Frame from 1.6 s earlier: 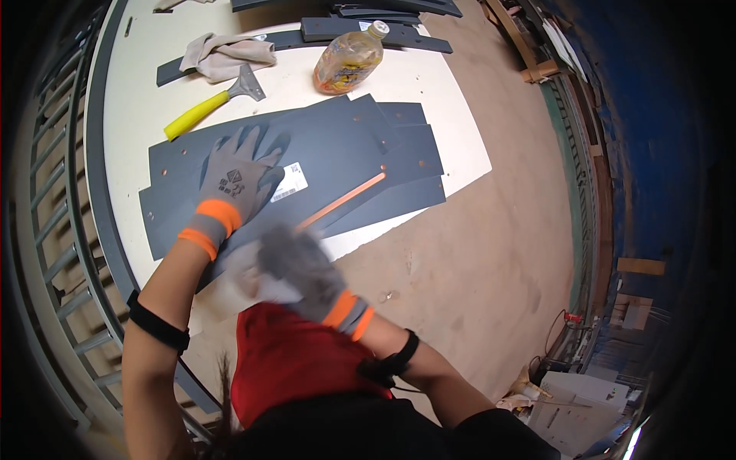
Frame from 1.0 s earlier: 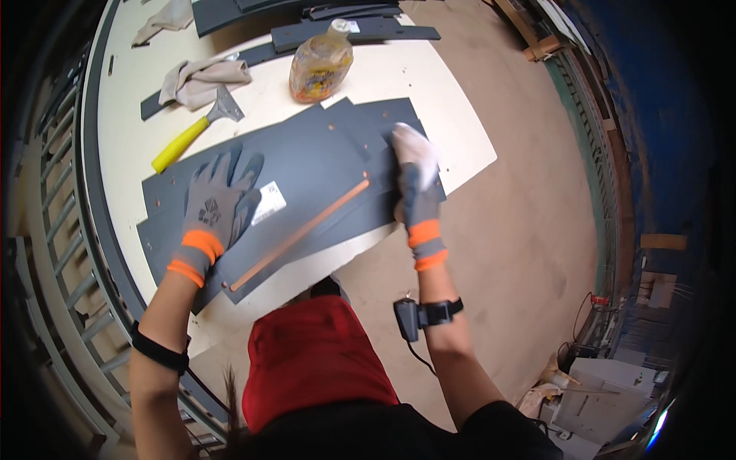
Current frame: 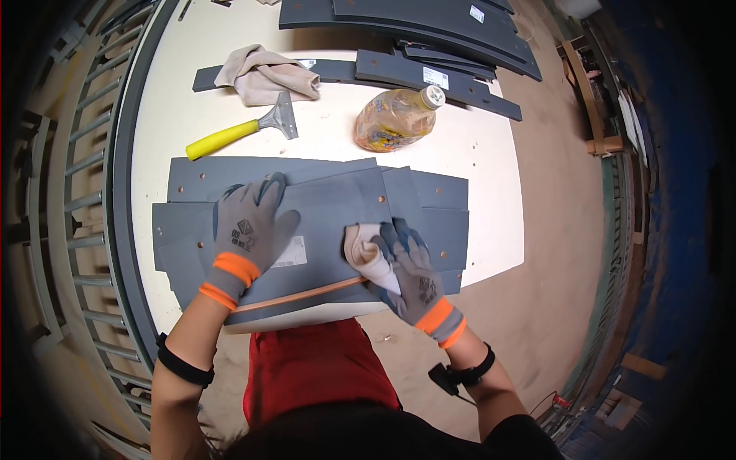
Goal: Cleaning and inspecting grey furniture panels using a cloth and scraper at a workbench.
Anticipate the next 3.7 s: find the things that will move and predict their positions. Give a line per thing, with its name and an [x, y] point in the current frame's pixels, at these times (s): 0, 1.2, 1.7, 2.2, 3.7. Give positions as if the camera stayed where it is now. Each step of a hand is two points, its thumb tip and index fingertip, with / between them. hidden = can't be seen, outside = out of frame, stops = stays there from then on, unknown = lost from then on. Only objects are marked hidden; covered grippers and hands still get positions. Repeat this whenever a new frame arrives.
white wiping cloth: [368, 255] [224, 335] [323, 324] [366, 320] [477, 285]
short grey grooved panel: [305, 242] [340, 224] [334, 231] [167, 161] [445, 4]
long grey grooved panel: hidden hidden hidden [309, 233] [336, 224]
left hand: [290, 214]/[280, 176] [263, 310]/[272, 296] [269, 318]/[280, 302] [105, 269]/[112, 279] [325, 184]/[331, 153]
right hand: [369, 274]/[380, 233] [229, 345]/[208, 309] [343, 334]/[325, 315] [385, 325]/[367, 305] [496, 292]/[478, 269]

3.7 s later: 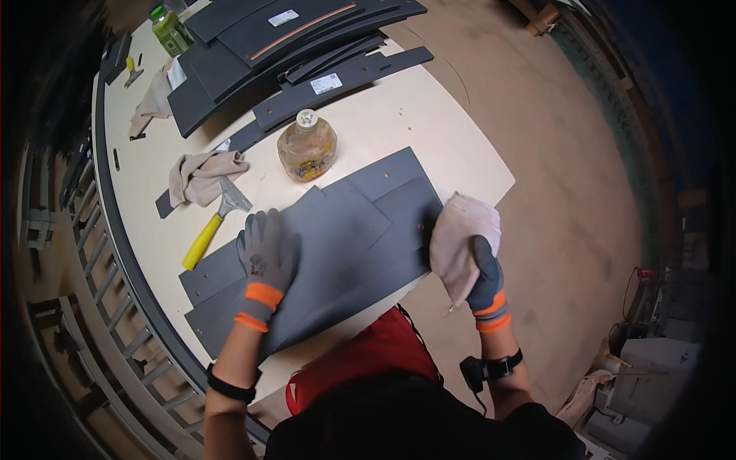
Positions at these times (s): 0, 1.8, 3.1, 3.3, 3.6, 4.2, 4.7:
white wiping cloth: [462, 242] [365, 221] [412, 160] [381, 70] [293, 148] [300, 142] [300, 142]
long grey grooved panel: [313, 262] [317, 290] stops
yellow-handled scraper: [215, 223] [215, 223] [215, 223] [215, 223] [202, 238] [258, 277] [416, 224]
left hand: [289, 237]/[279, 211] [247, 319]/[230, 292] [235, 322]/[212, 303] [219, 320]/[193, 306] [203, 245]/[181, 225] [317, 326]/[289, 314] [229, 326]/[208, 315]
right hand: [481, 240]/[458, 226] [354, 242]/[379, 205] [410, 167]/[418, 157] [376, 90]/[380, 75] [319, 157]/[277, 121] [277, 312]/[269, 252] [422, 237]/[407, 202]

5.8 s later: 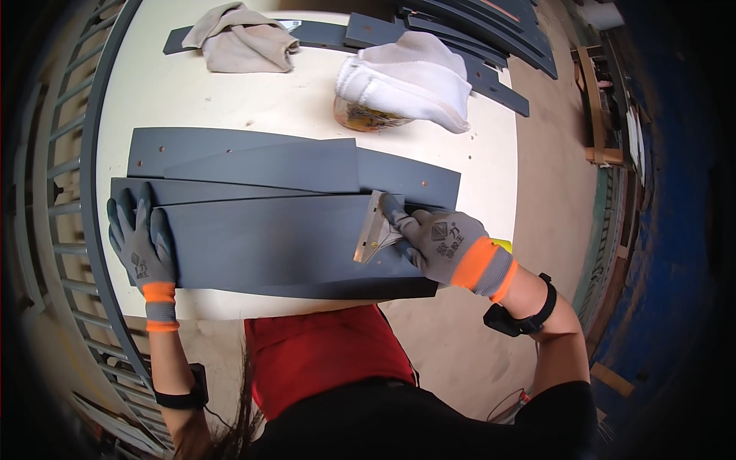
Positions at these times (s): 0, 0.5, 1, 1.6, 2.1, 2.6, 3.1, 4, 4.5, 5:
long grey grooved panel: [279, 242] [279, 242] [279, 242] [279, 242] [279, 242] [279, 242] [279, 242] [235, 228] [242, 229] [226, 222]
yellow-handled scraper: [408, 233] [406, 230] [347, 223] [286, 216] [273, 217] [219, 215] [168, 212] [168, 215] [181, 238] [402, 229]
left hand: [156, 213]/[141, 193] [126, 238]/[114, 221] [136, 234]/[118, 219] [140, 232]/[122, 217] [138, 273]/[125, 253] [158, 283]/[156, 261] [163, 282]/[158, 260] [132, 296]/[151, 262] [135, 292]/[158, 260] [145, 269]/[145, 255]
right hand: [412, 248]/[398, 210] [410, 248]/[395, 209] [353, 239]/[335, 203] [286, 225]/[269, 198] [275, 234]/[250, 198] [217, 225]/[197, 196] [161, 220]/[148, 196] [158, 233]/[156, 225] [175, 254]/[161, 246] [421, 238]/[361, 229]

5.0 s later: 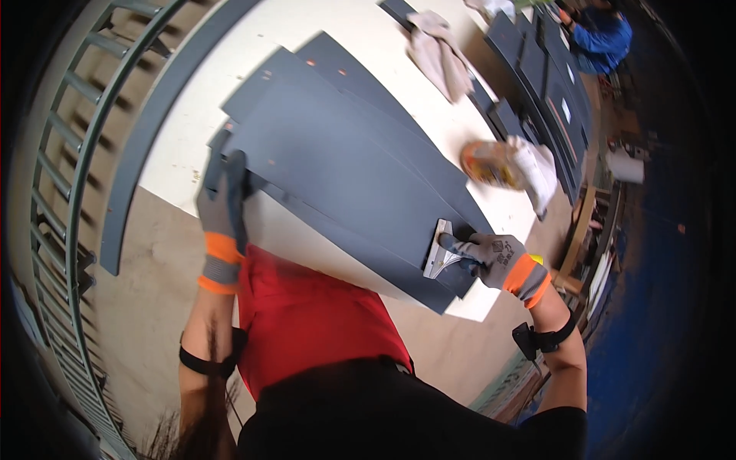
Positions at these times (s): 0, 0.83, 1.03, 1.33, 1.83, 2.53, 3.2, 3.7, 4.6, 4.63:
white wiping cloth: [534, 170] [534, 170] [534, 170] [534, 170] [534, 170] [526, 165] [252, 172] [268, 103] [261, 108] [263, 101]
long grey grooved panel: [339, 172] [346, 163] [345, 161] [344, 159] [332, 159] [365, 197] [349, 181] [364, 179] stops
yellow-handled scraper: [466, 253] [409, 224] [431, 224] [408, 215] [300, 59] [403, 80] stops
left hand: [234, 157]/[226, 143] [231, 150]/[238, 131] [215, 156]/[234, 136] [208, 165]/[253, 146] [212, 180]/[246, 156] [195, 114]/[206, 94] [285, 210]/[285, 199] [303, 204]/[298, 197] [317, 201]/[305, 198] [316, 202]/[303, 198]
right hand: [481, 264]/[449, 239] [419, 243]/[393, 220] [436, 239]/[405, 221] [414, 230]/[382, 206] [306, 71]/[301, 35] [514, 181]/[556, 143] [279, 205]/[252, 149] [281, 140]/[275, 81] [278, 133]/[272, 83] [276, 138]/[270, 85]

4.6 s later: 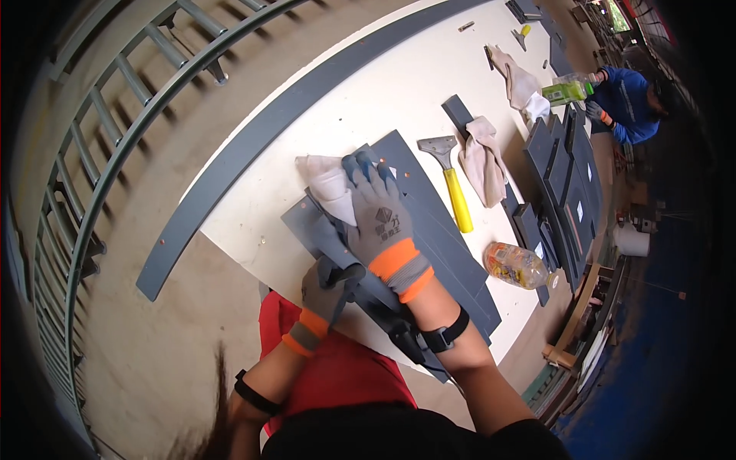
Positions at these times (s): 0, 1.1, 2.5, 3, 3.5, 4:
white wiping cloth: [329, 186] [356, 283] [405, 300] [453, 323] [473, 303] [471, 296]
long grey grooved panel: [397, 255] [379, 246] [411, 276] stops
left hand: [356, 278]/[344, 272] [316, 270]/[322, 253] [368, 217]/[398, 207] [377, 222]/[410, 213] [408, 312]/[449, 277] [410, 311]/[449, 269]
right hand: [339, 226]/[341, 177] [376, 318]/[368, 276] [397, 316]/[431, 310] [436, 330]/[463, 333] [452, 323]/[478, 316] [452, 319]/[480, 310]

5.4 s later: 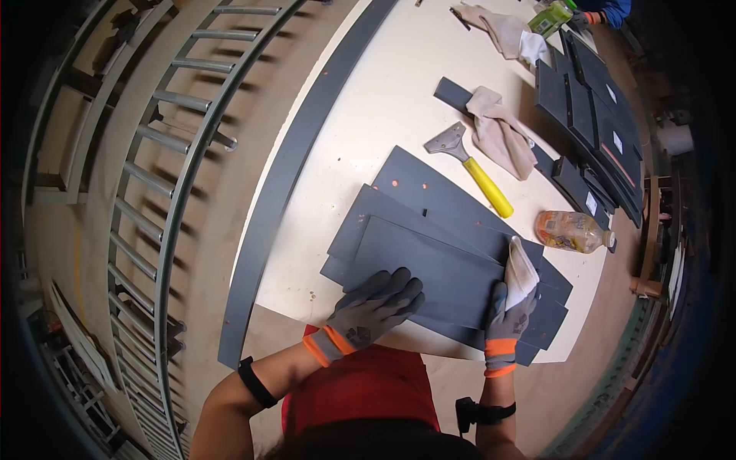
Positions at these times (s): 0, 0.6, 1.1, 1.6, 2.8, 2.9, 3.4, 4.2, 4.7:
white wiping cloth: [520, 274] [518, 273] [540, 331] [544, 391] [509, 304] [539, 293] [561, 324] [566, 297] [594, 304]
long grey grooved panel: [428, 274] [414, 267] [414, 267] [445, 253] [489, 293] stops
plastic bottle with orange label: [572, 231] [572, 231] [572, 231] [572, 231] [572, 231] [572, 231] [572, 231] [585, 248] [565, 251]
left hand: [390, 306]/[415, 293] [383, 315]/[405, 299] [396, 304]/[437, 270] [426, 279]/[455, 240] [488, 281]/[507, 260] [494, 288]/[512, 267] [517, 261]/[535, 214] [575, 241]/[587, 254] [554, 242]/[579, 233]
right hand: [493, 284]/[524, 266] [502, 287]/[533, 270] [528, 337]/[547, 338] [550, 403]/[546, 382] [486, 321]/[514, 309] [521, 305]/[543, 300] [569, 331]/[560, 311] [576, 310]/[577, 288] [599, 314]/[601, 292]

